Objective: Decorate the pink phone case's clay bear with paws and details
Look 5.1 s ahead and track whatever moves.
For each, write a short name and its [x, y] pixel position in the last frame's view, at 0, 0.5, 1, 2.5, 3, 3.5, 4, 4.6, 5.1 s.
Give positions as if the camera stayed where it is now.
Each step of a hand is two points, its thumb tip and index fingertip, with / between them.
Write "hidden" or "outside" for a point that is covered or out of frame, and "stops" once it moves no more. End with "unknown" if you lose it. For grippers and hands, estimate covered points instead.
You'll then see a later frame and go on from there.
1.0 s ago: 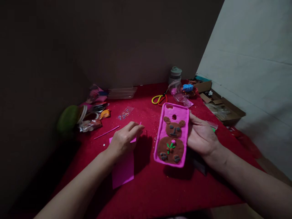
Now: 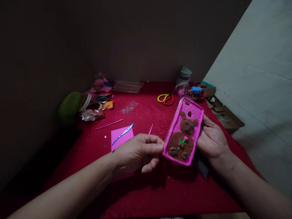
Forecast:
pink phone case with clay bear: [184, 131] [183, 132] [182, 132] [171, 136] [163, 123] [164, 124] [168, 130] [157, 119] [159, 121]
left hand: [164, 147]/[163, 153] [164, 146]/[162, 150] [164, 145]/[162, 152] [162, 137]/[160, 140] [154, 125]/[155, 122] [151, 126]/[151, 127] [155, 130]/[153, 134] [148, 122]/[149, 124] [149, 123]/[149, 127]
right hand: [195, 116]/[184, 107] [193, 118]/[183, 108] [191, 118]/[182, 106] [183, 118]/[175, 114] [176, 126]/[176, 125] [184, 125]/[180, 124] [191, 100]/[187, 104] [163, 85]/[163, 86] [167, 93]/[173, 90]

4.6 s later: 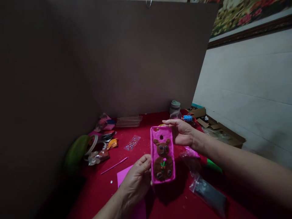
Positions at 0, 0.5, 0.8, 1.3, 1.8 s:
right hand: [162, 123]/[162, 124] [166, 128]/[170, 126] [169, 131]/[175, 128] [170, 127]/[171, 128] [172, 139]/[170, 138]

